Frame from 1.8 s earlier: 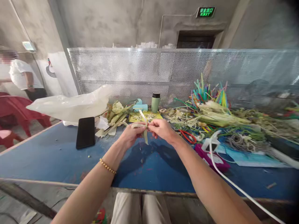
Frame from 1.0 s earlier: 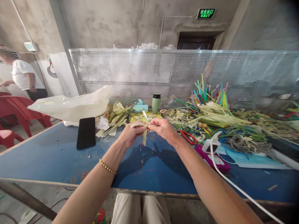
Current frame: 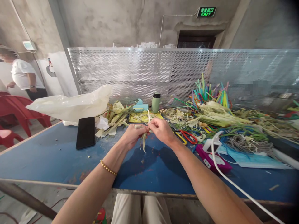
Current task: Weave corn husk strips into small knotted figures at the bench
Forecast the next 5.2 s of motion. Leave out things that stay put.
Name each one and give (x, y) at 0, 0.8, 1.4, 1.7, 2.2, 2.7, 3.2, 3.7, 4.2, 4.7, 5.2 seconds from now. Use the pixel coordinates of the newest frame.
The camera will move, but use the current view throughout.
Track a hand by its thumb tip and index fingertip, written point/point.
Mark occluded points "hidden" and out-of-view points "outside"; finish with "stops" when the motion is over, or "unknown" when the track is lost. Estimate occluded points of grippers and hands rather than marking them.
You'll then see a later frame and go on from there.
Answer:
left hand: (152, 129)/(150, 132) (149, 126)/(149, 128) (147, 124)/(144, 126) (146, 124)/(142, 127) (146, 124)/(143, 127) (147, 127)/(145, 128) (147, 125)/(145, 128) (147, 126)/(145, 128) (148, 125)/(145, 127) (151, 127)/(147, 130) (150, 131)/(146, 132)
right hand: (148, 124)/(151, 128) (153, 118)/(154, 122) (146, 127)/(149, 132) (145, 128)/(148, 132) (144, 128)/(147, 133) (146, 125)/(146, 127) (146, 126)/(148, 128) stops

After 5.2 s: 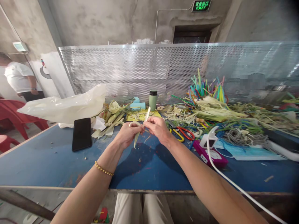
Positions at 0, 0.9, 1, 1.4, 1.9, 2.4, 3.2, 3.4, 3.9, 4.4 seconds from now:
left hand: (147, 129)/(143, 131) (149, 131)/(147, 131) (149, 131)/(147, 132) (150, 132)/(148, 133) (141, 123)/(138, 123) (144, 126)/(142, 123) (144, 129)/(145, 127) (143, 125)/(145, 126) (145, 124)/(143, 127) (146, 124)/(144, 128)

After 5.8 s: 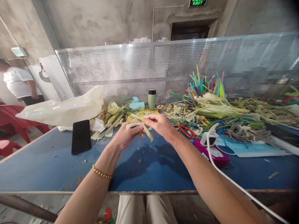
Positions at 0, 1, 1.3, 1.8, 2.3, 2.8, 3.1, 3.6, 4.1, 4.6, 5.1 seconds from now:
knotted corn husk strip figure: (142, 124) (139, 123) (137, 138) (141, 150) (136, 148) (139, 151) (139, 150) (139, 149) (138, 149) (138, 151) (146, 161)
left hand: (146, 127)/(146, 130) (142, 125)/(141, 129) (142, 141)/(142, 144) (145, 156)/(145, 158) (141, 151)/(141, 150) (143, 153)/(143, 157) (142, 153)/(143, 153) (142, 151)/(141, 155) (140, 150)/(139, 160) (140, 152)/(139, 158) (149, 160)/(142, 169)
right hand: (142, 119)/(144, 125) (142, 126)/(146, 130) (143, 138)/(146, 142) (145, 140)/(147, 143) (145, 139)/(140, 141) (141, 148)/(144, 151) (142, 144)/(147, 153) (142, 151)/(145, 153) (141, 149)/(143, 151) (141, 153)/(143, 156) (139, 152)/(139, 151)

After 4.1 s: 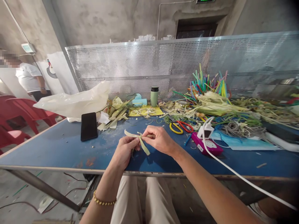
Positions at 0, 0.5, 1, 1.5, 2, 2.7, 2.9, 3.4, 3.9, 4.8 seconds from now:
knotted corn husk strip figure: (140, 138) (140, 139) (147, 147) (149, 145) (146, 142) (140, 137) (139, 137) (139, 137) (135, 136) (136, 134)
left hand: (143, 138)/(141, 146) (143, 139)/(141, 145) (149, 146)/(144, 154) (148, 145)/(149, 150) (147, 142)/(145, 149) (142, 138)/(142, 142) (140, 135)/(141, 142) (141, 136)/(140, 139) (139, 134)/(138, 135) (138, 134)/(138, 133)
right hand: (144, 138)/(145, 140) (143, 141)/(145, 143) (141, 139)/(141, 139) (147, 134)/(146, 133) (146, 133)/(144, 132) (143, 137)/(139, 138) (143, 136)/(138, 138) (150, 134)/(141, 136) (138, 141)/(139, 146) (139, 139)/(137, 141)

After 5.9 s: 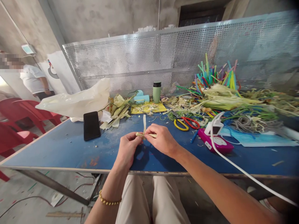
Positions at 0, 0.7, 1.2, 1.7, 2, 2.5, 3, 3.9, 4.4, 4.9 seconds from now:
left hand: (144, 136)/(145, 136) (144, 136)/(145, 136) (146, 136)/(147, 139) (144, 134)/(143, 136) (140, 133)/(139, 134) (141, 133)/(139, 134) (140, 132)/(139, 135) (148, 137)/(149, 137) (144, 134)/(143, 133) (142, 133)/(141, 132)
right hand: (146, 135)/(146, 138) (145, 137)/(146, 140) (148, 135)/(147, 139) (151, 127)/(153, 133) (147, 132)/(147, 137) (147, 135)/(147, 137) (149, 131)/(149, 136) (146, 140)/(148, 144) (145, 140)/(151, 141) (146, 136)/(147, 136)

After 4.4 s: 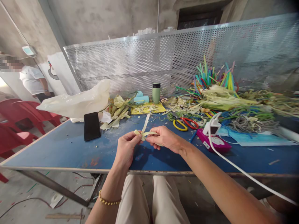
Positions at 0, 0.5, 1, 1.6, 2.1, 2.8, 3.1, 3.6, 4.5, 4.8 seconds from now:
left hand: (143, 134)/(143, 133) (142, 133)/(141, 133) (139, 133)/(139, 133) (147, 138)/(146, 141) (149, 139)/(148, 140) (144, 138)/(143, 141) (145, 138)/(143, 141) (148, 139)/(147, 141) stops
right hand: (144, 140)/(150, 141) (146, 136)/(147, 136) (146, 137)/(139, 138) (145, 135)/(150, 137) (145, 135)/(151, 138) (153, 130)/(154, 134) (151, 129)/(151, 134) (154, 123)/(153, 125) (147, 137)/(147, 139) (148, 130)/(150, 134)

